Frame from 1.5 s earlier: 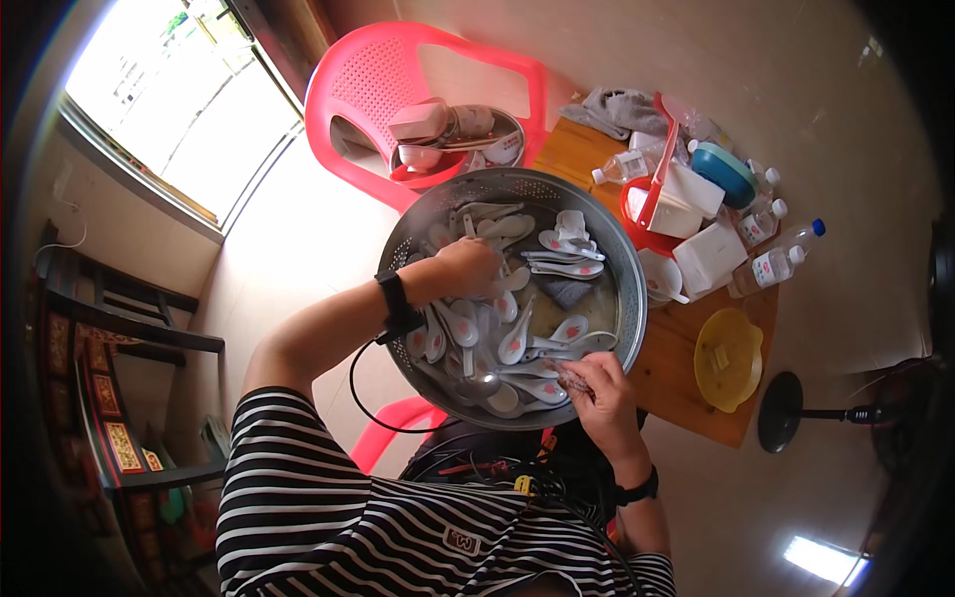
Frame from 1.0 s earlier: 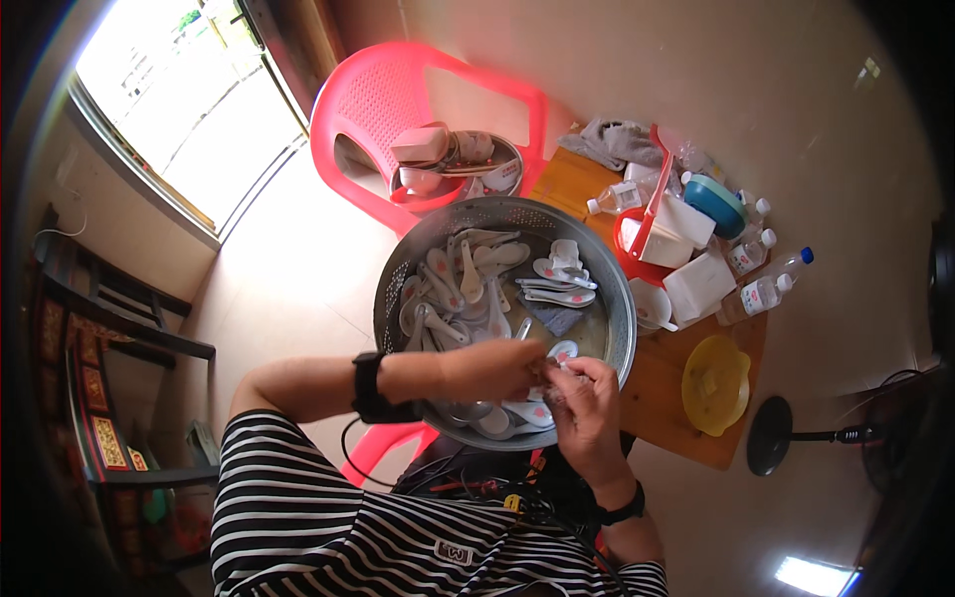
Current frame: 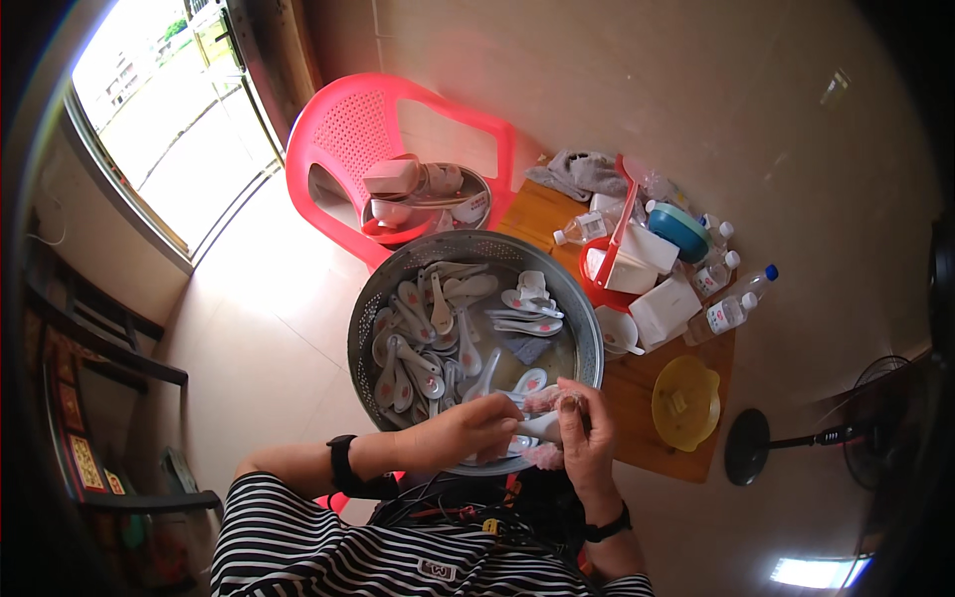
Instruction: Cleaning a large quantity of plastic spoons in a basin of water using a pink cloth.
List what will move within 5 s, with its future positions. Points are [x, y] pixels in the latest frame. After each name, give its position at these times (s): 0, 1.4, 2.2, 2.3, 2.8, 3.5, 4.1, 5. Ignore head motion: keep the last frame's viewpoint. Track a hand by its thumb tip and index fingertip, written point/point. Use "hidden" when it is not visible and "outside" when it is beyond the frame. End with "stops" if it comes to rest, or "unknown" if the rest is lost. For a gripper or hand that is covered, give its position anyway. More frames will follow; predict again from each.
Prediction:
pink cloth: [552, 424] [508, 442] [541, 416] [538, 416] [541, 420] [539, 421] [547, 417] [585, 415]
white plastic spoon: [540, 427] [515, 399] [531, 285] [527, 280] [532, 296] stops
white spoon with red motif: hidden hidden hidden hidden hidden hidden [543, 358] [563, 417]
left hand: [512, 417]/[517, 425] [502, 389]/[518, 428] [522, 300]/[509, 304] [526, 285]/[510, 289] [495, 279]/[485, 274] [469, 290]/[452, 269] [547, 342]/[539, 373] [558, 422]/[547, 459]
right hand: [560, 397]/[557, 378] [508, 438]/[504, 421] [537, 414]/[542, 406] [535, 415]/[538, 406] [542, 419]/[540, 406] [540, 421]/[539, 407] [538, 416]/[550, 392] [583, 400]/[587, 390]

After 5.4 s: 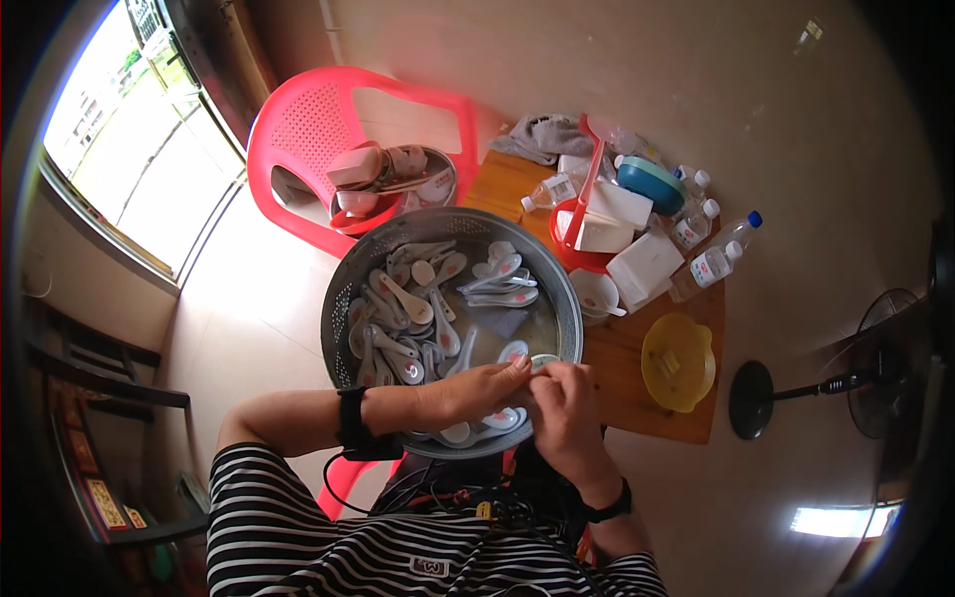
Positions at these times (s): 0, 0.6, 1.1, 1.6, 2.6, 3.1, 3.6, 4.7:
pink cloth: [537, 388] [559, 379] [544, 388] [547, 389] [543, 391] [537, 372] [557, 377] [571, 381]
white spoon with red motif: [534, 369] [527, 385] [497, 254] [495, 261] [487, 276] stops
white spoon with red motif: hidden hidden hidden hidden hidden hidden [529, 372] [525, 327]
left hand: [529, 353]/[542, 390] [515, 399]/[524, 382] [502, 260]/[488, 264] [487, 272]/[483, 274] [423, 262]/[408, 248] [521, 384]/[528, 371] [527, 382]/[527, 369] [500, 360]/[505, 354]
right hand: [532, 388]/[534, 377] [563, 378]/[569, 357] [546, 391]/[548, 375] [545, 392]/[547, 376] [544, 393]/[547, 375] [535, 373]/[531, 340] [558, 379]/[568, 345] [572, 366]/[575, 366]

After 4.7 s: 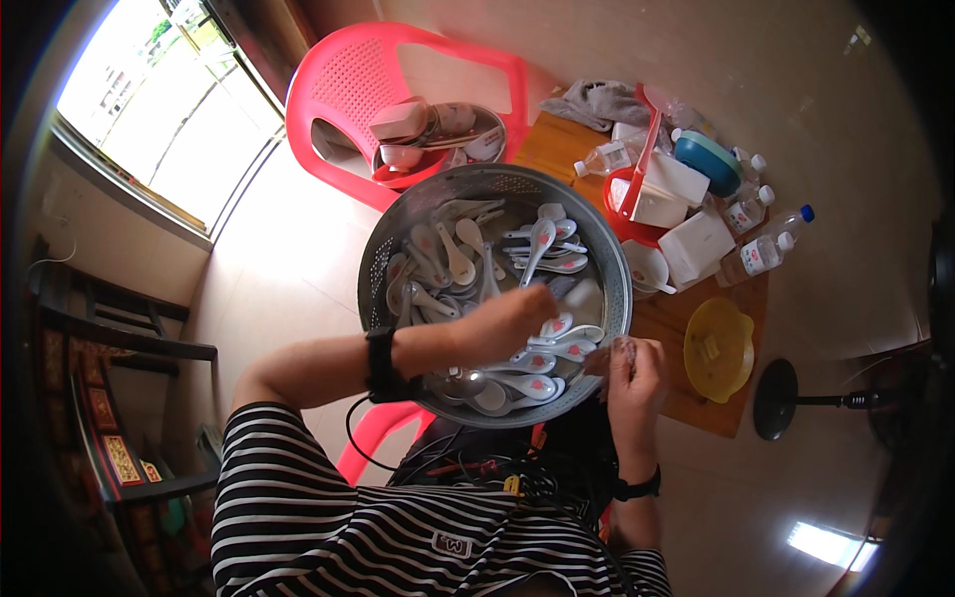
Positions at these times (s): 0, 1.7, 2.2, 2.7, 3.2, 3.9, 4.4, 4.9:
pink cloth: [615, 357] [585, 363] [585, 362] [584, 362] [586, 363] [537, 352] [584, 348] [586, 360]
white spoon with red motif: [576, 296] [544, 222] stops
cream plastic spoon: hidden hidden hidden hidden [487, 260] [570, 317] [521, 377] [562, 359]
left hand: [545, 328]/[549, 322] [515, 263]/[504, 253] [477, 266]/[487, 250] [473, 254]/[479, 251] [498, 238]/[492, 226] [557, 298]/[573, 327] [561, 335]/[563, 367] [560, 379]/[560, 381]
right hand: [618, 341]/[620, 342] [587, 356]/[594, 343] [586, 355]/[594, 344] [585, 357]/[592, 344] [586, 357]/[593, 346] [549, 360]/[544, 345] [588, 339]/[596, 321] [577, 345]/[587, 335]

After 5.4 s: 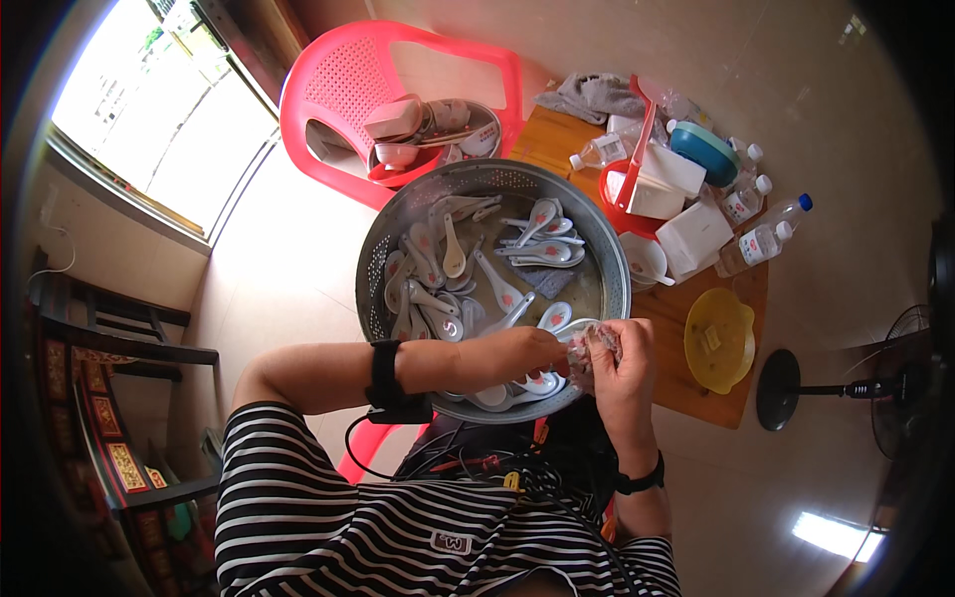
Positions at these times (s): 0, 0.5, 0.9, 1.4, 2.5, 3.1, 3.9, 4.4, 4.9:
pink cloth: [591, 351] [584, 345] [544, 356] [547, 350] [558, 365] [564, 366] [569, 362] [579, 336] [595, 348]
cream plastic spoon: [567, 355] [530, 375] [534, 335] [533, 291] [530, 211] stops
white plastic spoon: hidden hidden hidden hidden hidden hidden [470, 317] [558, 340] [557, 346]
left hand: [549, 372]/[559, 367] [566, 331]/[565, 362] [540, 354]/[557, 331] [539, 248]/[548, 262] [489, 248]/[493, 238] [475, 277]/[476, 273] [458, 298]/[467, 285] [541, 355]/[544, 352] [542, 327]/[545, 370]
right hand: [592, 334]/[604, 323] [579, 335]/[592, 323] [542, 366]/[543, 345] [548, 376]/[537, 362] [558, 369]/[559, 351] [559, 367]/[561, 347] [564, 362]/[566, 340] [580, 345]/[575, 308] [600, 344]/[610, 314]

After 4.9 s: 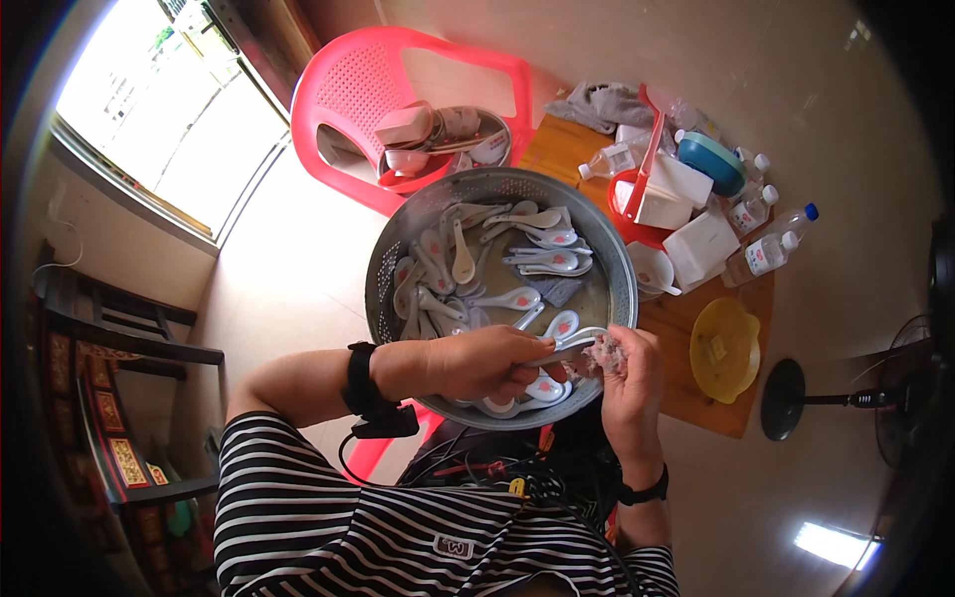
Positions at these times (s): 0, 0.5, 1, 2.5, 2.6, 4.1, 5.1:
pink cloth: [601, 355] [630, 342] [596, 357] [587, 351] [585, 353] [626, 342] [578, 365]
white plastic spoon: [564, 354] [597, 366] [548, 221] hidden hidden hidden hidden
white spoon with red motif: [515, 300] [515, 300] [515, 300] hidden hidden [569, 394] [551, 221]
left hand: [550, 334]/[552, 376] [567, 362]/[565, 360] [530, 240]/[527, 230] [559, 333]/[559, 324] [571, 340]/[572, 339] [575, 361]/[578, 353] [541, 250]/[539, 231]
right hand: [607, 351]/[617, 322] [626, 331]/[632, 323] [594, 342]/[601, 332] [585, 349]/[591, 326] [581, 351]/[588, 325] [629, 330]/[631, 320] [569, 365]/[576, 347]

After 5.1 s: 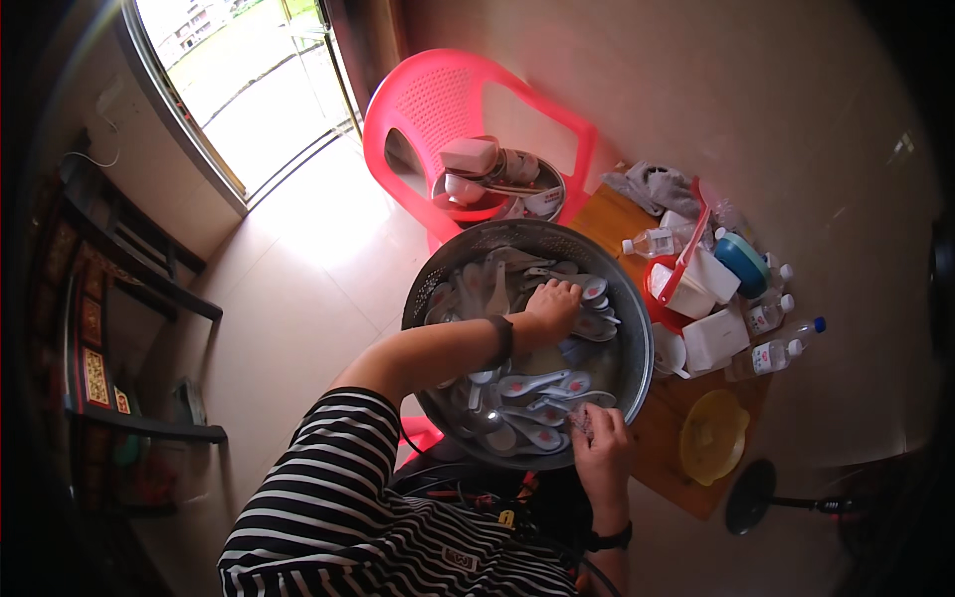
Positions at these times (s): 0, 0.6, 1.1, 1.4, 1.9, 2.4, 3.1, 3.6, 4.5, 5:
pink cloth: [582, 422] [578, 424] [576, 425] [578, 424] [576, 424] [573, 424] [574, 425] [581, 399] [628, 427] [613, 403]
cream plastic spoon: hidden hidden hidden hidden [507, 297] [544, 324] stops
white plastic spoon: hidden hidden hidden hidden hidden [516, 335] [510, 400] [540, 432] [591, 425] [587, 416]
left hand: [569, 310]/[571, 292] [540, 270]/[544, 259] [533, 261]/[534, 248] [526, 258]/[528, 248] [521, 236]/[522, 227] [513, 308]/[515, 294] [501, 374]/[491, 370] [562, 385]/[548, 397] [568, 403]/[544, 423] [574, 405]/[560, 429]
right hand: [574, 421]/[585, 406] [572, 423]/[583, 408] [573, 425]/[580, 408] [574, 424]/[581, 406] [572, 423]/[581, 406] [569, 424]/[579, 406] [573, 430]/[581, 406] [575, 409]/[587, 389] [614, 427]/[614, 416] [598, 420]/[615, 402]

